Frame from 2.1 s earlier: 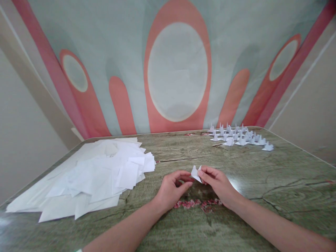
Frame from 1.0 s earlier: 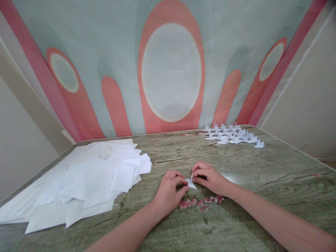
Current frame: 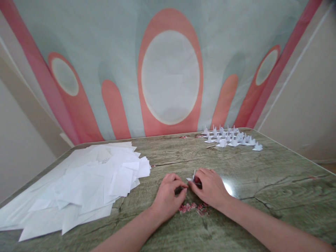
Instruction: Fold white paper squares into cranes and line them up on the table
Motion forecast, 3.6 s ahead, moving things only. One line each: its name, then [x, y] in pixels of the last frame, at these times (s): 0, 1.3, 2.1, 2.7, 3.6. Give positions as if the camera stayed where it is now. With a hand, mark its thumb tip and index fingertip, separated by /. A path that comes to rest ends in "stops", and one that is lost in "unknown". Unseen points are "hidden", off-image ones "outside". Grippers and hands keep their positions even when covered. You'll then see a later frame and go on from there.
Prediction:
white paper crane: [192, 179] [187, 191] [196, 186] [263, 144] [264, 150]
left hand: [184, 189]/[189, 190] [186, 190]/[187, 191] [186, 187]/[186, 191] [182, 185]/[184, 181] [183, 185]/[185, 183]
right hand: [191, 181]/[197, 183] [193, 188]/[191, 189] [190, 188]/[190, 188] [260, 144]/[259, 145] [263, 152]/[266, 151]

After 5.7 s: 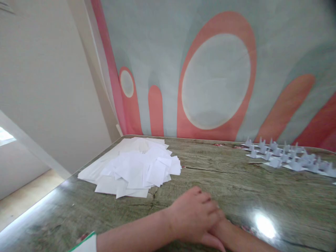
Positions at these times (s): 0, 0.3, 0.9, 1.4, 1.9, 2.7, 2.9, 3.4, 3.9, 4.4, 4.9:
white paper square: [156, 173] [157, 171] [155, 172] [152, 166] [205, 193] [222, 209] [221, 206] [222, 204] [221, 204] [221, 203] [219, 199]
left hand: [223, 231]/[221, 215] [164, 181]/[160, 169] [160, 181]/[159, 176] [152, 169]/[153, 169] [192, 183]/[190, 188] [217, 217]/[219, 220] [214, 208]/[219, 205] [211, 211]/[221, 206] [210, 207]/[222, 205] [210, 207]/[221, 204] [211, 203]/[220, 201]
right hand: [185, 207]/[183, 211] [191, 210]/[184, 210] [192, 210]/[185, 209] [192, 206]/[185, 207] [219, 213]/[207, 203] [234, 223]/[232, 231] [231, 208]/[235, 219] [229, 205]/[235, 215] [230, 205]/[233, 208] [232, 216]/[223, 206] [232, 210]/[222, 201]

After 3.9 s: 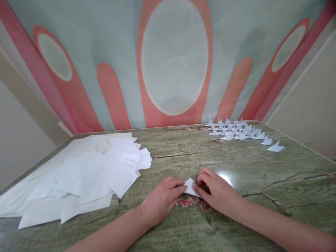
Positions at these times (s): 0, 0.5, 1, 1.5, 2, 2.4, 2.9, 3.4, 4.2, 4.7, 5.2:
white paper square: [191, 188] [190, 187] [189, 183] [188, 181] [188, 181] [187, 181] [189, 181] [188, 180] stops
left hand: [180, 196]/[191, 189] [180, 196]/[190, 189] [180, 191]/[189, 185] [179, 190]/[188, 184] [179, 190]/[188, 183] [180, 189]/[188, 183] [179, 189]/[188, 183] [178, 187]/[185, 183] [181, 190]/[190, 180] [185, 196]/[192, 180] [186, 198]/[192, 180]
right hand: [198, 186]/[200, 188] [199, 196]/[191, 190] [200, 190]/[191, 184] [199, 187]/[190, 182] [200, 186]/[192, 185] [199, 186]/[192, 185] [200, 186]/[192, 183] [200, 185]/[194, 183] [200, 184]/[194, 183] [202, 186]/[194, 182] [202, 197]/[193, 183]

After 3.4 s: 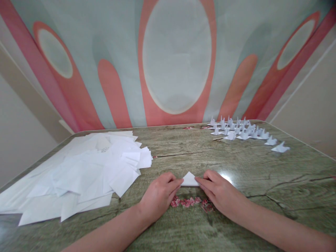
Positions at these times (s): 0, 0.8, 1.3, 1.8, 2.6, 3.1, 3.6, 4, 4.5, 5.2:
left hand: [179, 187]/[186, 182] [182, 190]/[191, 180] [186, 196]/[193, 180] [187, 198]/[193, 180] [188, 198]/[194, 182] [187, 194]/[191, 178] [186, 194]/[189, 176] [186, 194]/[190, 176] [187, 194]/[190, 177] [188, 197]/[189, 183]
right hand: [202, 185]/[195, 183] [201, 184]/[195, 183] [203, 186]/[195, 182] [203, 197]/[195, 183] [199, 203]/[193, 183] [196, 200]/[190, 179] [195, 197]/[191, 180] [201, 197]/[203, 182] [195, 193]/[191, 180] [197, 188]/[192, 182]

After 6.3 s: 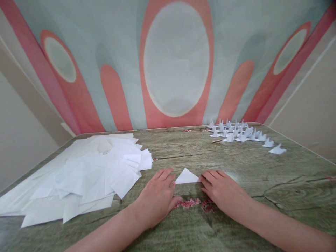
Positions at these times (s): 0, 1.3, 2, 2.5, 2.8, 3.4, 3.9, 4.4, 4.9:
left hand: [182, 200]/[177, 187] [176, 183]/[183, 175] [178, 189]/[183, 189] [176, 189]/[180, 189] [177, 191]/[179, 190] [176, 185]/[175, 187] [186, 197]/[188, 183] [187, 200]/[187, 179] [184, 198]/[185, 178]
right hand: [204, 188]/[202, 182] [197, 187]/[196, 185] [200, 183]/[189, 181] [194, 181]/[186, 178] [192, 184]/[186, 183] [188, 174]/[193, 180] [186, 173]/[192, 179] [185, 172]/[191, 177] [186, 173]/[189, 176]

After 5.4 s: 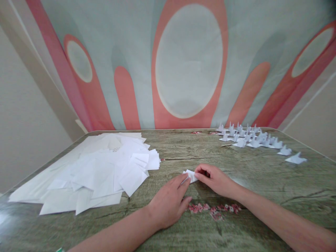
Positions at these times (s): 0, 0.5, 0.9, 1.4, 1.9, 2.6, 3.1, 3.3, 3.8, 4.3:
left hand: [190, 200]/[193, 181] [180, 194]/[189, 183] [182, 191]/[189, 183] [186, 191]/[191, 182] [188, 191]/[192, 181] [182, 190]/[190, 182] [180, 186]/[190, 178] stops
right hand: [195, 174]/[196, 179] [193, 175]/[193, 177] [194, 174]/[193, 176] [194, 174]/[193, 176] [194, 174]/[193, 176] [195, 175]/[194, 174] [194, 175]/[194, 176] [194, 174]/[194, 176] [194, 177]/[190, 175] [193, 177]/[189, 177]

